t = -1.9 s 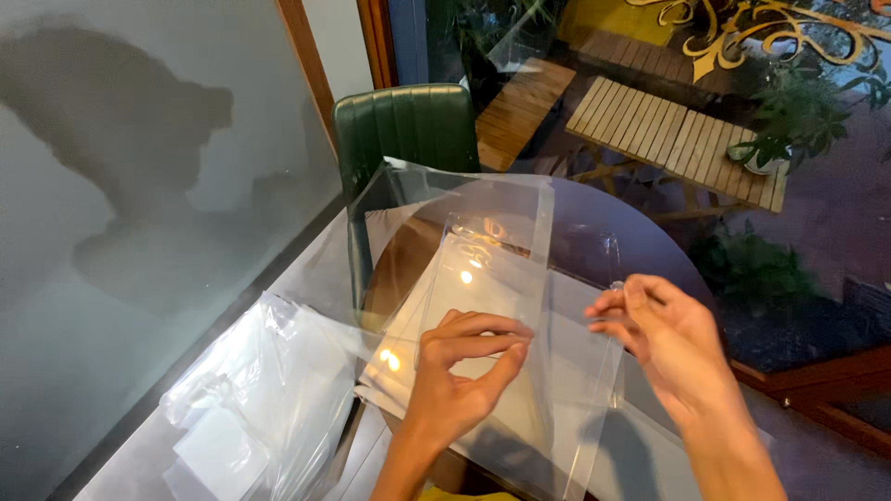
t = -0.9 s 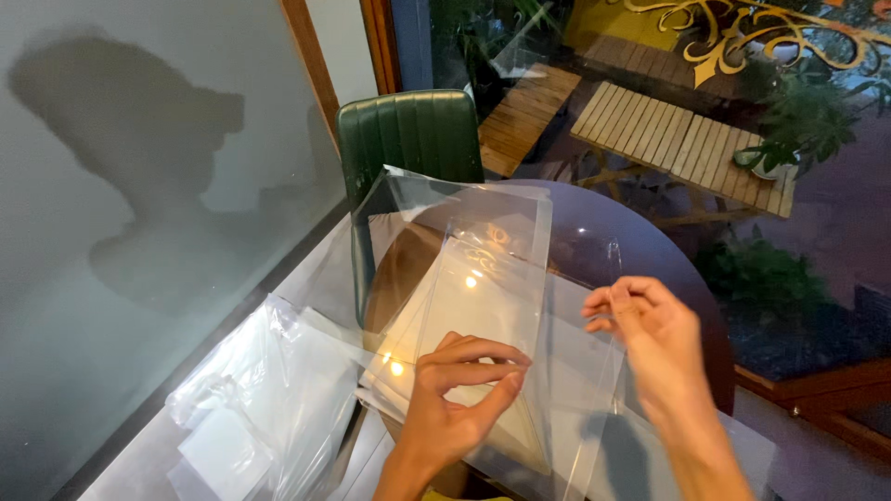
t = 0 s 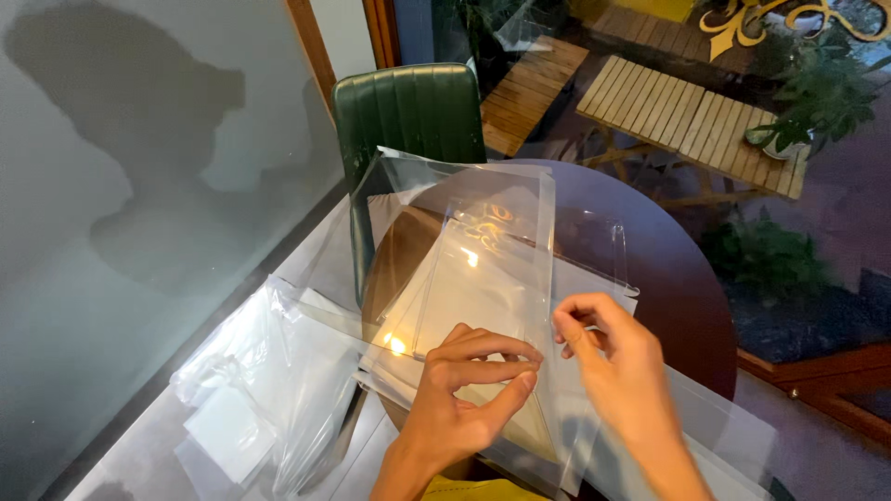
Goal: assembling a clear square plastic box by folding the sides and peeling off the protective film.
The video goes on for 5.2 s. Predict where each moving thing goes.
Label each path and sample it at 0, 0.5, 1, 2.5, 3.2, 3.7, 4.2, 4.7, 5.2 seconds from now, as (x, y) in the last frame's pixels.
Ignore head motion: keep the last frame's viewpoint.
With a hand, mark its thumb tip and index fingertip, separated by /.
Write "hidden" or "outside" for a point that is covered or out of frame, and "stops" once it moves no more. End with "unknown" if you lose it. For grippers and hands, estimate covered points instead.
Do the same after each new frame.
thin translucent protective film: hidden hidden hidden hidden (531, 335) (530, 338) (531, 339) (549, 373) (545, 355)
left hand: (533, 373)/(542, 382) (538, 382)/(548, 387) (533, 380)/(543, 386) (513, 370)/(517, 381) (522, 372)/(529, 381) (521, 374)/(525, 388) (525, 377)/(527, 390) (528, 401)/(533, 417) (517, 382)/(523, 397)
right hand: (561, 321)/(555, 322) (540, 349)/(536, 351) (538, 347)/(534, 346) (570, 304)/(566, 310) (541, 322)/(537, 333) (540, 324)/(530, 313) (532, 327)/(525, 332) (553, 366)/(557, 376) (558, 362)/(564, 374)

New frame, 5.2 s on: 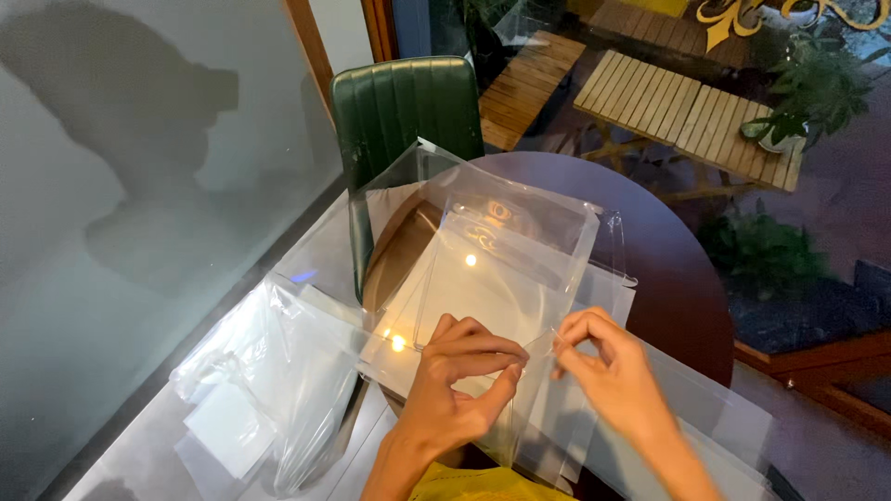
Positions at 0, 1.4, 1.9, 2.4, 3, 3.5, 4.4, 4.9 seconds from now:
clear square plastic box: (457, 285) (450, 272) (452, 273) (456, 267) (458, 249) (447, 220) (430, 243) (408, 256)
thin translucent protective film: (546, 341) (533, 317) (543, 314) (545, 315) (543, 299) (553, 265) (572, 306) (546, 274)
left hand: (518, 364)/(524, 379) (520, 304)/(528, 322) (531, 308)/(541, 323) (535, 300)/(546, 328) (531, 287)/(543, 308) (516, 263)/(531, 277) (376, 226)/(388, 236) (338, 212)/(345, 228)
right hand: (558, 347)/(564, 358) (535, 331)/(546, 334) (557, 334)/(565, 345) (522, 342)/(551, 331) (541, 313)/(545, 328) (537, 349)/(559, 286) (621, 261)/(619, 294) (549, 275)/(575, 287)

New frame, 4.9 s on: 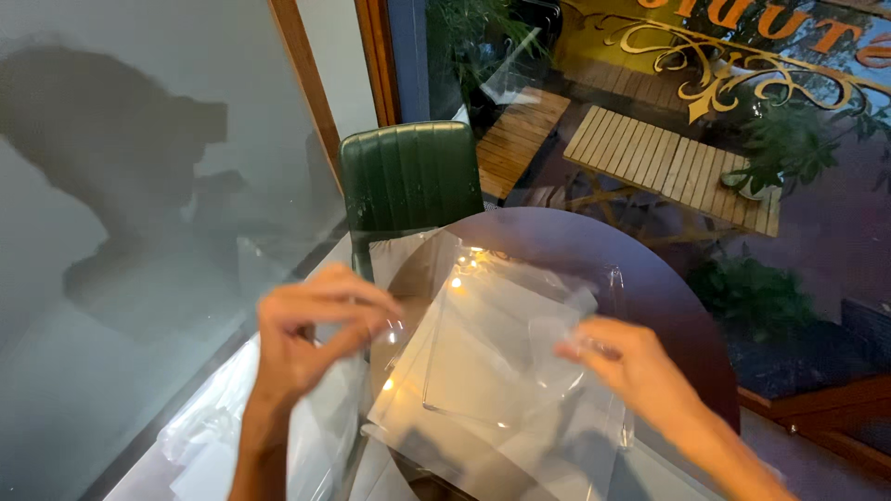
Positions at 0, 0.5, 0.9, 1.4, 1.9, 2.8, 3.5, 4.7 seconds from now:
clear square plastic box: (439, 341) (553, 164) (576, 279) (524, 344) (495, 364) (515, 375) (519, 350) (516, 349)
thin translucent protective film: (564, 348) (853, 191) (742, 273) (632, 330) (679, 319) (744, 432) (713, 369) (731, 440)
left hand: (385, 316)/(390, 329) outside (484, 153)/(494, 165) (603, 263)/(590, 248) (559, 290)/(551, 285) (536, 307)/(522, 307) (533, 278)/(527, 282) (576, 250)/(568, 222)
right hand: (567, 348)/(593, 363) outside/(832, 149) (781, 212)/(750, 216) (630, 255)/(633, 293) (751, 278)/(722, 276) (722, 356)/(765, 399) (771, 322)/(767, 327) (737, 401)/(735, 430)

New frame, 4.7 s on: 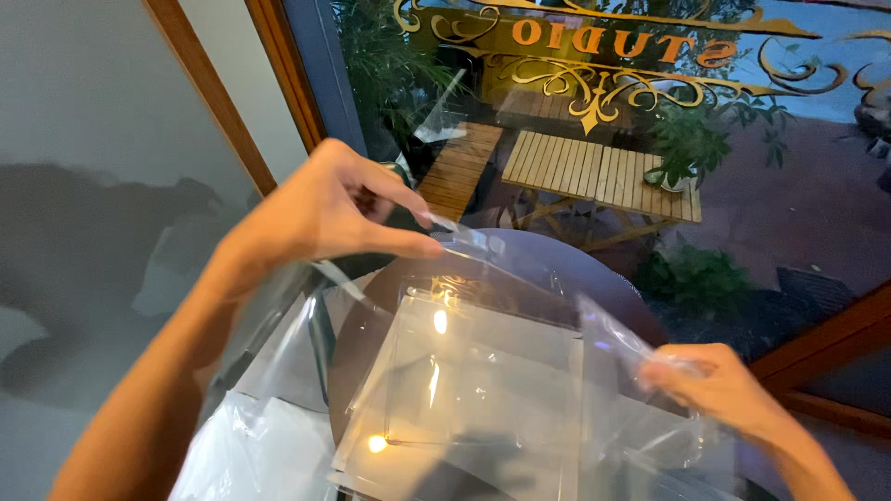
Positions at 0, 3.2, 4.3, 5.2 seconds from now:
clear square plastic box: (432, 355) (466, 351) (488, 360) (488, 360)
thin translucent protective film: (647, 404) (658, 482) (529, 439) outside
left hand: (434, 252)/(431, 230) (550, 391)/(527, 382) (522, 426)/(530, 431) outside
right hand: (646, 367)/(650, 394) (694, 498)/(686, 489) (528, 452)/(509, 424) outside

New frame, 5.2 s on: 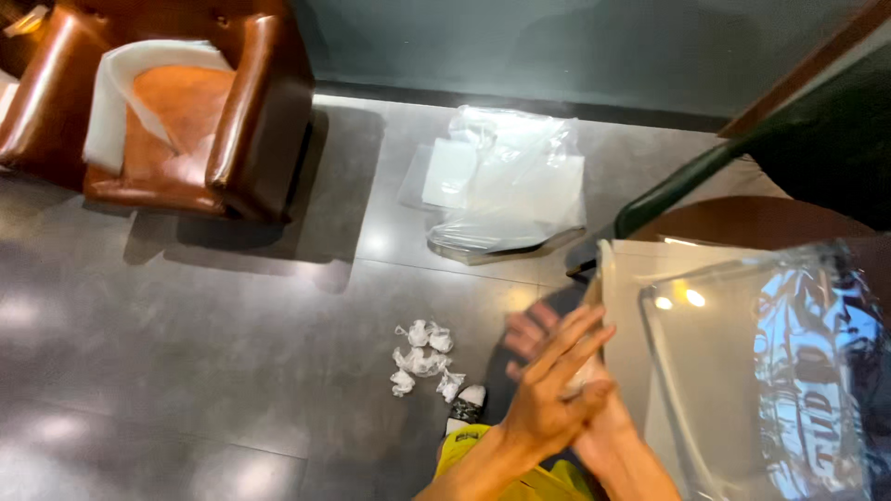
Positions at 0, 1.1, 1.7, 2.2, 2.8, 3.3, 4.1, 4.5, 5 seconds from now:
clear square plastic box: (773, 376) (773, 376) (773, 376) (853, 413) (814, 372) (844, 369) (854, 379) (857, 376) (861, 376)
thin translucent protective film: (581, 376) (485, 361) (485, 361) hidden hidden hidden hidden hidden hidden
left hand: (604, 373)/(609, 331) (395, 368)/(394, 365) (750, 469)/(783, 452) outside outside outside outside outside outside
right hand: (564, 345)/(547, 322) (582, 409)/(566, 410) outside outside outside outside outside outside outside

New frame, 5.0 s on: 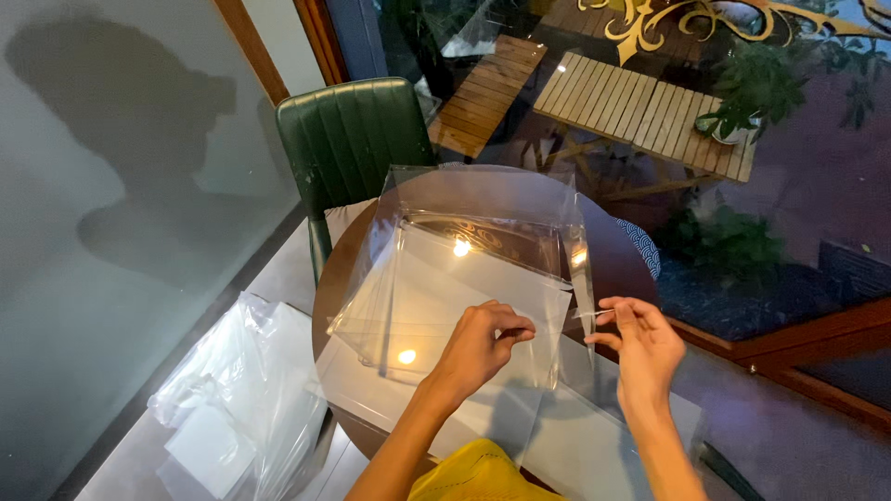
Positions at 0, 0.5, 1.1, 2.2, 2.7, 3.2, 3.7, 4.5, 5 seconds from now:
left hand: (529, 335)/(536, 335) (526, 340)/(533, 346) (522, 341)/(529, 349) (486, 373)/(530, 357) (585, 400)/(569, 382) (568, 381)/(586, 384) (555, 339)/(581, 343) (560, 333)/(583, 330) (567, 326)/(586, 324)
right hand: (621, 302)/(613, 303) (592, 321)/(597, 310) (595, 329)/(592, 328) (556, 344)/(550, 332) (618, 349)/(613, 339) (610, 389)/(603, 379) (577, 349)/(576, 328) (574, 344)/(578, 323) (581, 337)/(586, 320)

